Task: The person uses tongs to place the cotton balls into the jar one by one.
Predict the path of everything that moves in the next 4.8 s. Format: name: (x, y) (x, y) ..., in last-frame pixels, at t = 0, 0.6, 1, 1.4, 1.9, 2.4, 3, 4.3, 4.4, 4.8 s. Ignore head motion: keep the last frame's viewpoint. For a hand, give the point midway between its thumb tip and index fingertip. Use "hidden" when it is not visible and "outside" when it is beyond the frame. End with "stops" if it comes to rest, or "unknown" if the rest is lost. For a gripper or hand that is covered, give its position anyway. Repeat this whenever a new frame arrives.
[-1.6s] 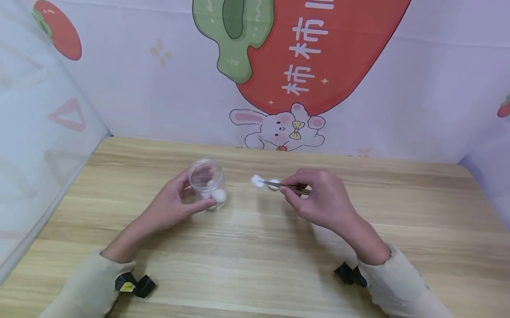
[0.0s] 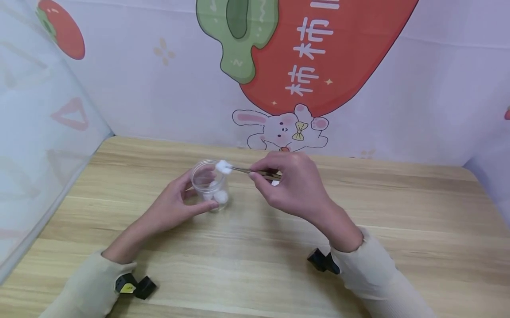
metal tweezers: (256, 173) (249, 176) (248, 178) (254, 176) (274, 179) (292, 185) (302, 193) (301, 189) stops
right hand: (249, 176) (242, 180) (242, 181) (248, 179) (270, 182) (288, 188) (297, 195) stops

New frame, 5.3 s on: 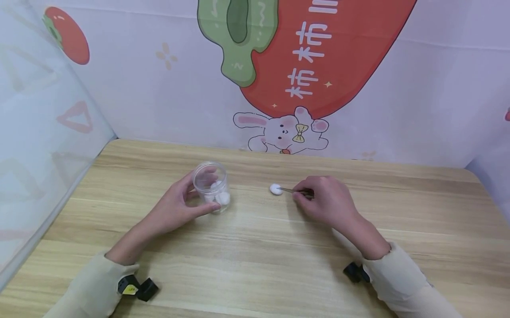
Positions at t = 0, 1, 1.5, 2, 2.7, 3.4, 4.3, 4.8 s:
metal tweezers: (300, 192) (288, 183) (283, 179) (270, 173) (254, 175) (248, 178) (247, 179) (259, 180)
white cotton ball: (276, 189) (263, 178) (255, 176) (241, 168) (222, 170) (218, 175) hidden hidden
right hand: (296, 195) (284, 186) (277, 183) (264, 177) (248, 177) (243, 182) (241, 183) (252, 182)

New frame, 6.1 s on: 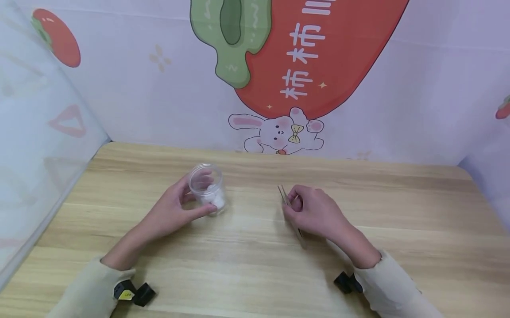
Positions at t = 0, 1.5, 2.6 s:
metal tweezers: (292, 217) (297, 232) (301, 235)
right hand: (288, 210) (300, 224) (306, 222)

